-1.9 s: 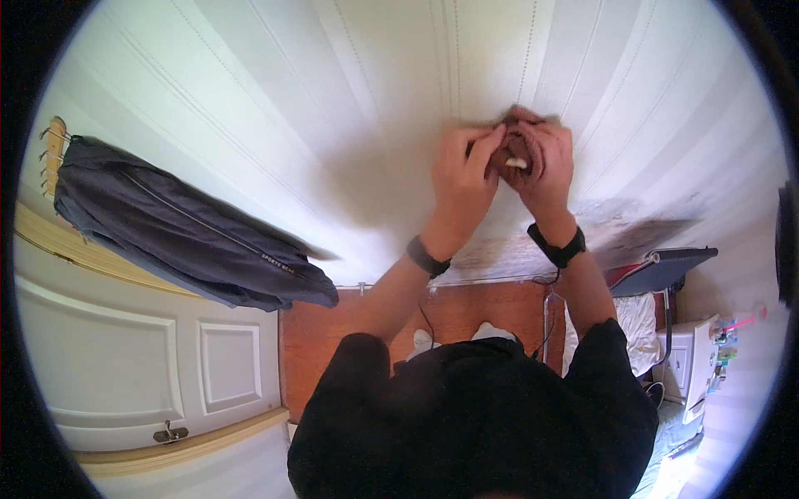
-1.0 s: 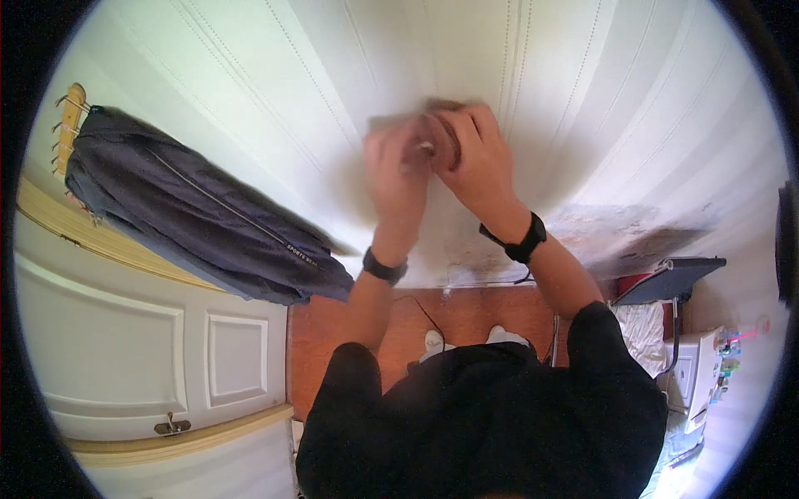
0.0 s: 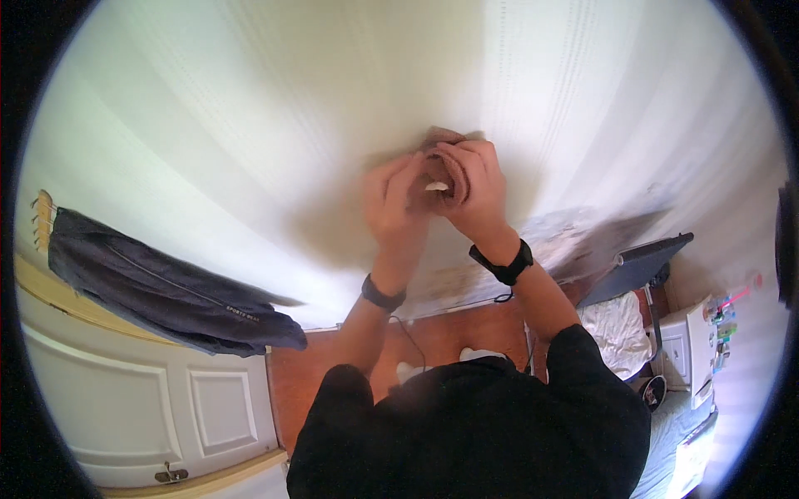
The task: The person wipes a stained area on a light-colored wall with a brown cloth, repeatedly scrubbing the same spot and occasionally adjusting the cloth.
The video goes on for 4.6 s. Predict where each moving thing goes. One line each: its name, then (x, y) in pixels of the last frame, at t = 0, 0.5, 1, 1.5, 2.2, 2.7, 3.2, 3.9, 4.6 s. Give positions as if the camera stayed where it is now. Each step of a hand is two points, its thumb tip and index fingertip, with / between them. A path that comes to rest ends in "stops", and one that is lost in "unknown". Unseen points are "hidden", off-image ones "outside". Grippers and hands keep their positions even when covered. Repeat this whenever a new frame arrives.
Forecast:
brown cloth: (441, 176) (515, 196) (416, 210) (487, 165) (455, 220) (402, 143) (447, 234) (517, 162) (508, 222)
left hand: (413, 183)/(417, 154) (486, 198)/(502, 176) (406, 219)/(405, 196) (465, 171)/(476, 146) (438, 221)/(445, 200) (389, 157)/(388, 123) (434, 241)/(434, 220) (487, 173)/(499, 142) (494, 233)/(494, 207)
right hand: (422, 182)/(439, 147) (495, 194)/(511, 172) (417, 210)/(424, 186) (471, 174)/(486, 142) (454, 216)/(462, 196) (402, 157)/(416, 116) (445, 226)/(448, 214) (497, 168)/(515, 139) (506, 221)/(512, 202)

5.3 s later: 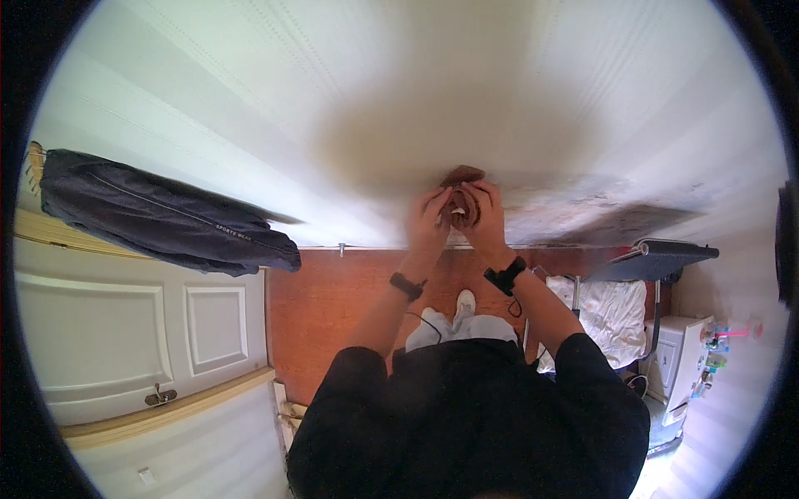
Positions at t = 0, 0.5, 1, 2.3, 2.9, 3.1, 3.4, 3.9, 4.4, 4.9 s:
brown cloth: (461, 201) (440, 209) (461, 207) (453, 201) (458, 210) (437, 211) (431, 201) (491, 212) (454, 211) (406, 190)
left hand: (446, 210)/(448, 188) (430, 216)/(426, 197) (449, 207)/(452, 193) (444, 202)/(447, 196) (449, 210)/(451, 204) (429, 212)/(431, 205) (424, 202)/(426, 196) (475, 209)/(481, 203) (443, 210)/(447, 203) (394, 192)/(395, 188)
right hand: (462, 211)/(469, 185) (438, 213)/(439, 194) (458, 205)/(463, 193) (453, 200)/(459, 192) (459, 209)/(463, 201) (440, 209)/(442, 201) (435, 203)/(434, 195) (485, 205)/(493, 200) (453, 210)/(455, 204) (407, 190)/(412, 182)

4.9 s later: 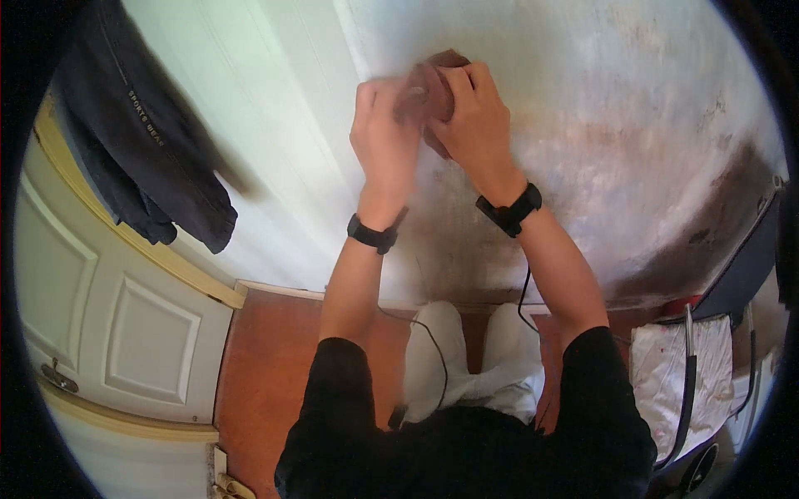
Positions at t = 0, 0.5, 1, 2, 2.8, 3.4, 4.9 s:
brown cloth: (428, 97) (452, 181) (472, 127) (566, 147) (520, 118) (536, 27) (540, 30)
left hand: (407, 108)/(410, 82) (440, 185)/(442, 169) (456, 137)/(459, 116) (538, 145)/(552, 118) (496, 127)/(508, 98) (502, 29)/(519, 7) (518, 51)/outside
right hand: (430, 106)/(440, 73) (456, 180)/(462, 159) (478, 135)/(483, 105) (552, 143)/(567, 122) (515, 120)/(528, 90) (528, 36)/(551, 8) (537, 27)/(538, 0)

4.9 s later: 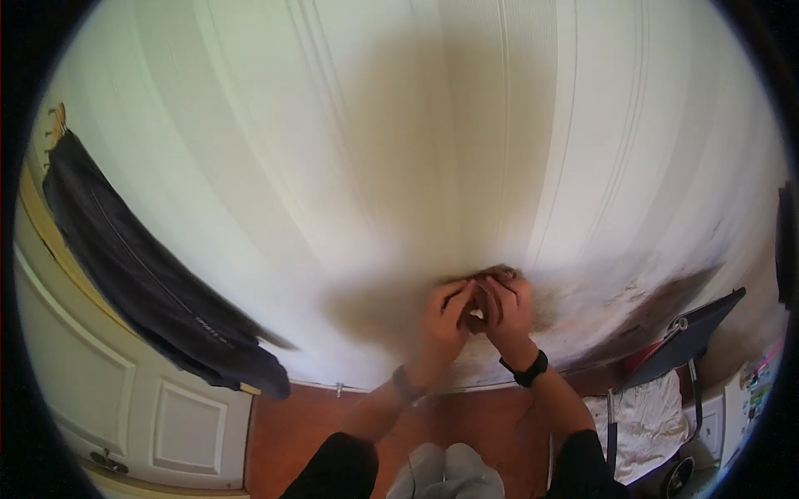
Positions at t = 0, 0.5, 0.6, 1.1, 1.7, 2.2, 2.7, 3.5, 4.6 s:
brown cloth: (482, 302) (485, 162) (509, 160) (449, 237) (482, 149) (482, 249) (453, 173) (474, 251) (437, 156)
left hand: (468, 310)/(475, 283) (454, 179)/(457, 125) (479, 175)/(485, 125) (428, 244)/(431, 209) (444, 165)/(456, 110) (453, 250)/(468, 216) (419, 181)/(428, 143) (460, 262)/(461, 233) (402, 166)/(410, 129)
right hand: (483, 291)/(486, 276) (485, 172)/(486, 128) (504, 167)/(510, 118) (448, 236)/(456, 201) (460, 164)/(469, 110) (479, 240)/(486, 213) (449, 173)/(465, 147) (479, 246)/(495, 235) (442, 160)/(447, 121)

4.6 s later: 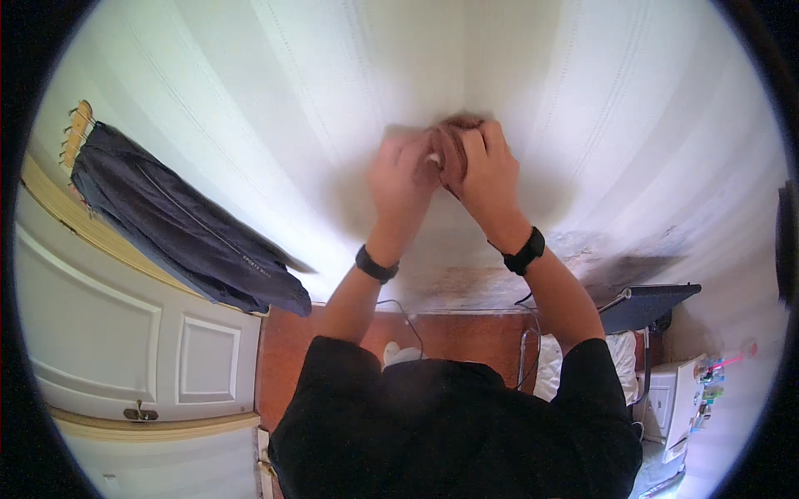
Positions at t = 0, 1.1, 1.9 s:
brown cloth: (447, 155) (305, 203) (370, 212)
left hand: (422, 157)/(430, 137) (304, 206)/(292, 187) (354, 208)/(352, 191)
right hand: (450, 154)/(456, 132) (315, 201)/(309, 181) (366, 212)/(369, 190)

